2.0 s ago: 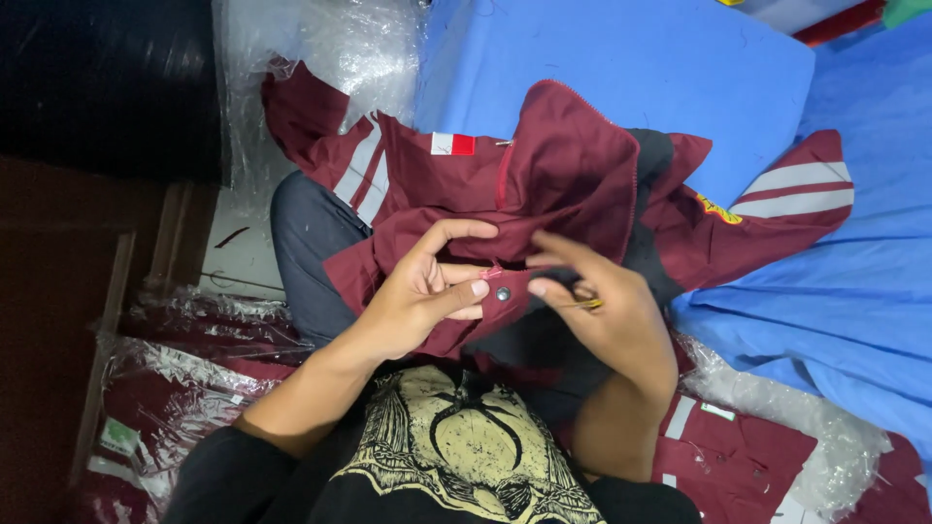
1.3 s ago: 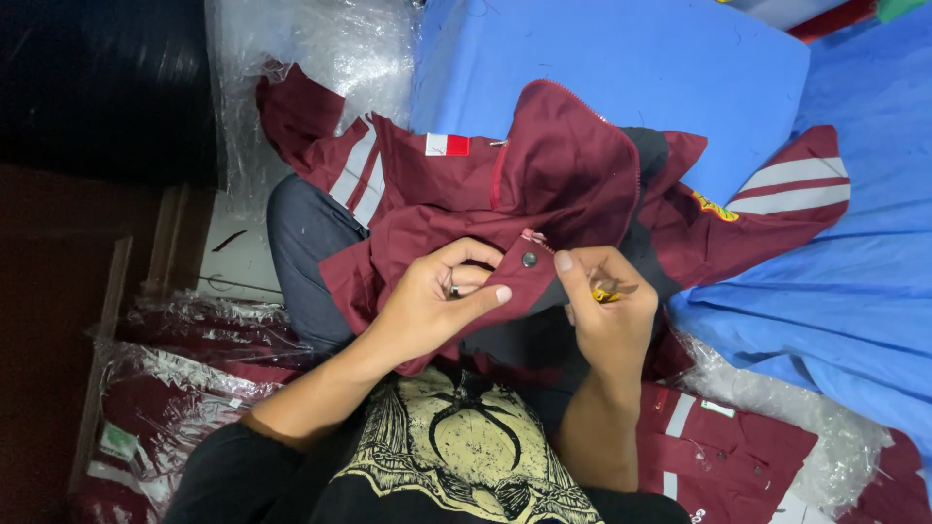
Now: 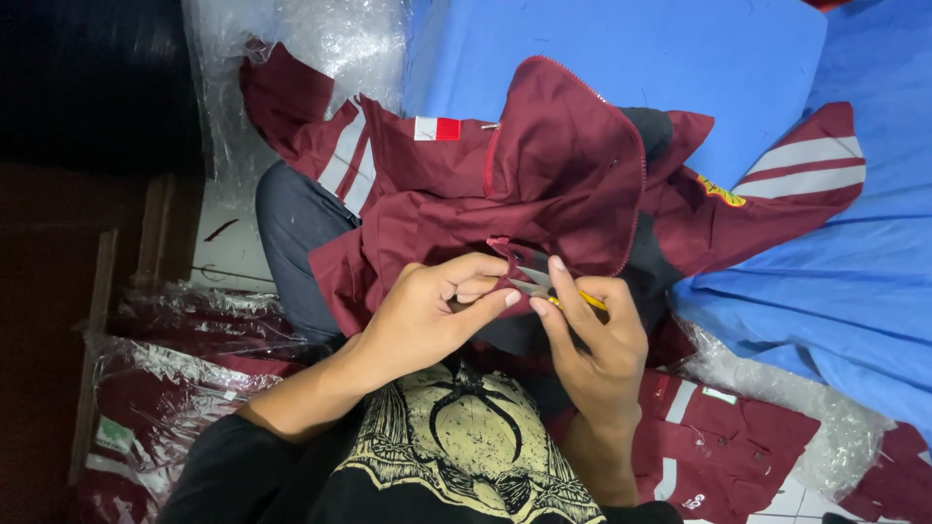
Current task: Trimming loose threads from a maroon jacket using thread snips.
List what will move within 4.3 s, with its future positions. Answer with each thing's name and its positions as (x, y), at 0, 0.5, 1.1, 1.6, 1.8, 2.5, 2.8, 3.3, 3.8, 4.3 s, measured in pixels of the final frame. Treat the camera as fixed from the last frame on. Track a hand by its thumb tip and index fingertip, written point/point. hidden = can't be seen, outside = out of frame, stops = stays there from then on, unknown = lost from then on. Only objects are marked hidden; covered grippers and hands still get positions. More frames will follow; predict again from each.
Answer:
yellow thread snips: (556, 290) (555, 288) (597, 271) (563, 304) (539, 313) (575, 318) (571, 309) (561, 296) (556, 278) (543, 276)
left hand: (504, 296)/(515, 278) (501, 295)/(515, 276) (508, 308)/(529, 289) (500, 295)/(520, 277) (499, 278)/(522, 278) (507, 306)/(519, 282) (503, 280)/(512, 276) (488, 265)/(490, 268) stops
right hand: (541, 293)/(556, 262) (540, 292)/(553, 260) (573, 258)/(613, 234) (513, 300)/(536, 277) (513, 297)/(519, 290) (528, 307)/(532, 304) (531, 299)/(539, 280) (542, 322)/(553, 251) (542, 278)/(534, 262) (531, 273)/(523, 261)

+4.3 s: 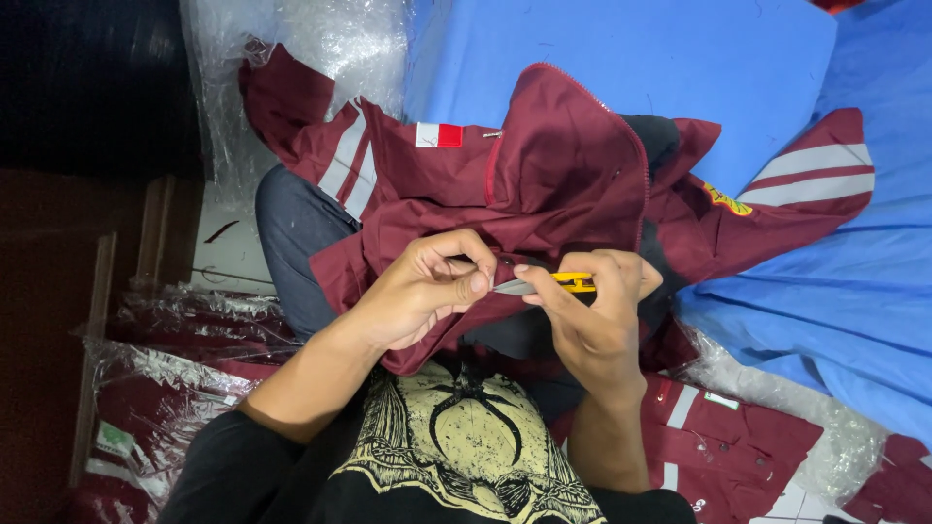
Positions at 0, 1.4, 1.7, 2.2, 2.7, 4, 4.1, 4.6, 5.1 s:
yellow thread snips: (546, 285) (554, 319) (566, 295) (572, 269) (622, 241) (579, 332) (583, 325) (587, 311) (552, 312)
left hand: (489, 276)/(490, 278) (484, 264)/(489, 266) (470, 252)/(473, 259) (472, 251)/(473, 258) (381, 197)/(360, 147) (488, 299)/(514, 264) (486, 298)/(514, 270) (499, 307)/(529, 274) (513, 325)/(546, 280)
right hand: (534, 282)/(527, 270) (508, 292)/(521, 278) (526, 260)/(514, 265) (511, 254)/(525, 255) (551, 211)/(566, 217) (533, 307)/(548, 260) (538, 296)/(541, 284) (591, 329)/(588, 258) (533, 315)/(544, 286)

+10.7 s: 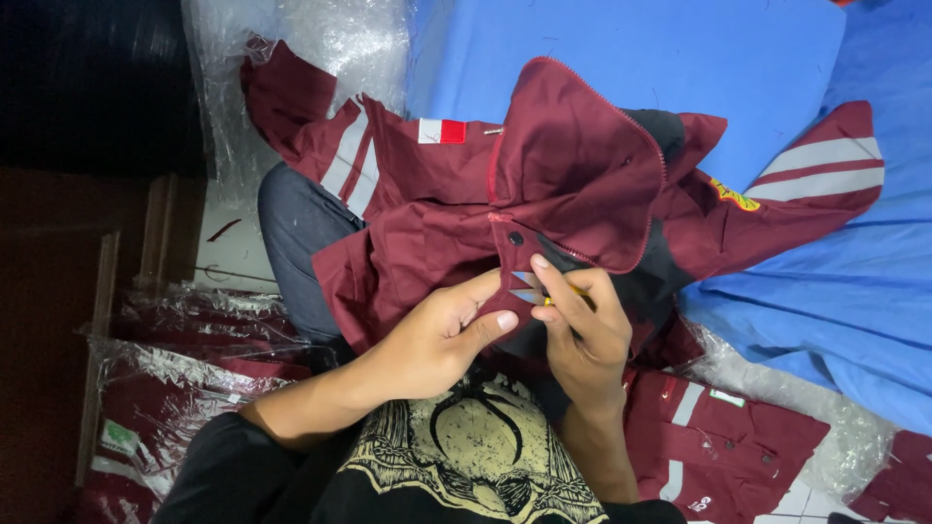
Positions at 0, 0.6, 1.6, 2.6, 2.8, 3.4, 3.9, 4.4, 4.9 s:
yellow thread snips: (550, 293) (567, 286) (557, 294) (549, 293) (547, 292) (565, 295) (571, 298) (565, 297) (575, 294)
left hand: (515, 311)/(549, 265) (514, 313)/(551, 276) (513, 302)/(550, 281) (516, 301)/(534, 325) (520, 299)/(524, 333) (514, 311)/(547, 293) (515, 312)/(551, 287) (516, 310)/(551, 284) (516, 314)/(550, 291)
right hand: (540, 300)/(541, 261) (578, 300)/(562, 258) (543, 294)/(555, 268) (556, 298)/(545, 266) (539, 301)/(545, 269) (552, 300)/(561, 267) (554, 301)/(565, 275) (554, 302)/(563, 269) (572, 310)/(570, 265)

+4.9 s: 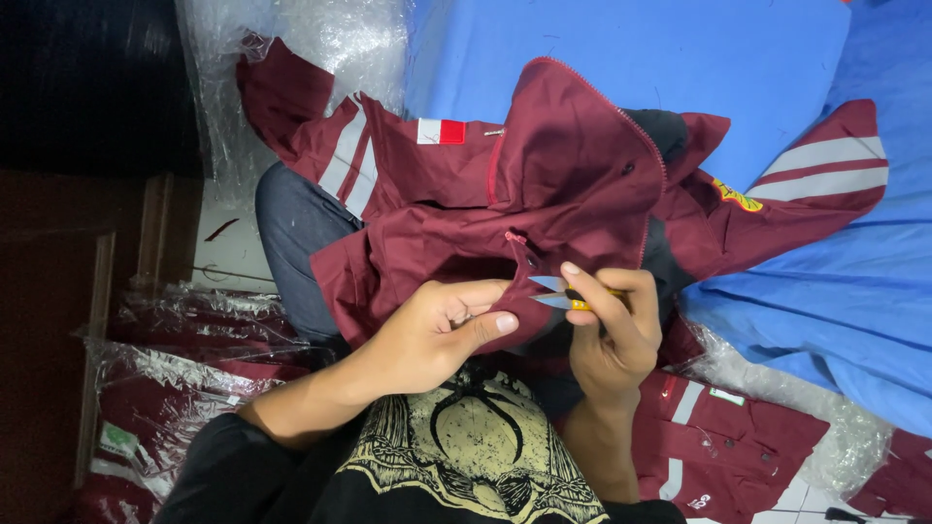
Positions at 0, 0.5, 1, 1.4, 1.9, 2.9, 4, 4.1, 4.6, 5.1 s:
yellow thread snips: (575, 295) (570, 297) (566, 294) (566, 294) (557, 290) (576, 294) (578, 289) (582, 292) (570, 291) (582, 284)
right hand: (573, 312)/(571, 266) (559, 304)/(571, 268) (555, 297)/(568, 265) (553, 298)/(569, 267) (558, 304)/(551, 264) (564, 304)/(578, 268) (561, 299)/(581, 264) (568, 301)/(586, 265) (556, 300)/(575, 265) (596, 295)/(579, 271)

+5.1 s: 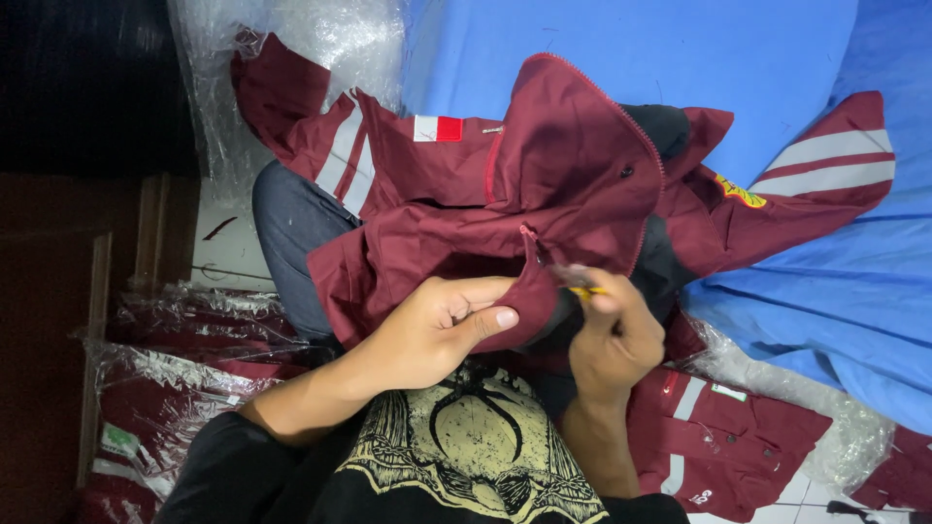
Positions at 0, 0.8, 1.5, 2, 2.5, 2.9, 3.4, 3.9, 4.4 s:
yellow thread snips: (581, 284) (580, 291) (576, 292) (569, 296) (562, 297) (558, 295) (559, 296) (562, 292) (550, 286)
left hand: (513, 308)/(550, 282) (515, 305)/(556, 281) (494, 284)/(510, 308) (472, 257)/(454, 313) (476, 268)/(468, 325) (476, 270)/(473, 320) (478, 267)/(470, 323) (482, 265)/(481, 307) (463, 259)/(487, 232)
right hand: (595, 296)/(578, 270) (570, 303)/(582, 262) (569, 295)/(585, 266) (559, 299)/(574, 270) (556, 297)/(562, 278) (554, 293)/(555, 274) (555, 292)/(553, 278) (555, 289)/(560, 272) (548, 284)/(549, 263)

